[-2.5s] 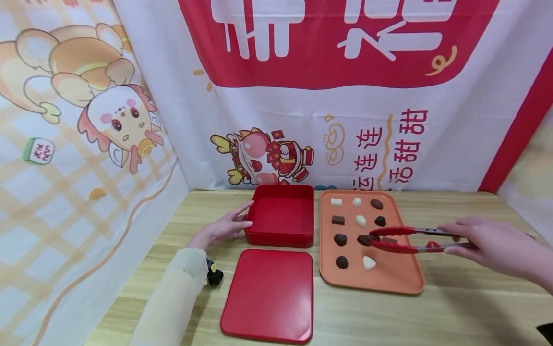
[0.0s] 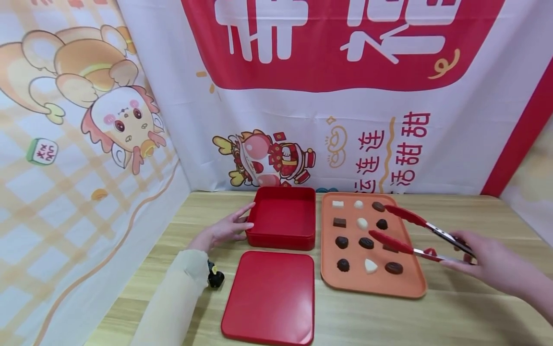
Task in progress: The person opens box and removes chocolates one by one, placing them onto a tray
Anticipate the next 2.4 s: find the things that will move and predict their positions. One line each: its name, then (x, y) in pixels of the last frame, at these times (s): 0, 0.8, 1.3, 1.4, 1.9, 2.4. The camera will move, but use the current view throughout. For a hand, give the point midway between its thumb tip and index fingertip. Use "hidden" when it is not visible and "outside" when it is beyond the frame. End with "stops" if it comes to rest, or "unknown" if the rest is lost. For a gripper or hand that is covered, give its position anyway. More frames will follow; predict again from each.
red-tipped metal tongs: (434, 242) (465, 228) (469, 231) (467, 230) (458, 234) (456, 239)
right hand: (438, 252) (471, 244) (474, 244) (471, 246) (465, 247) (462, 257)

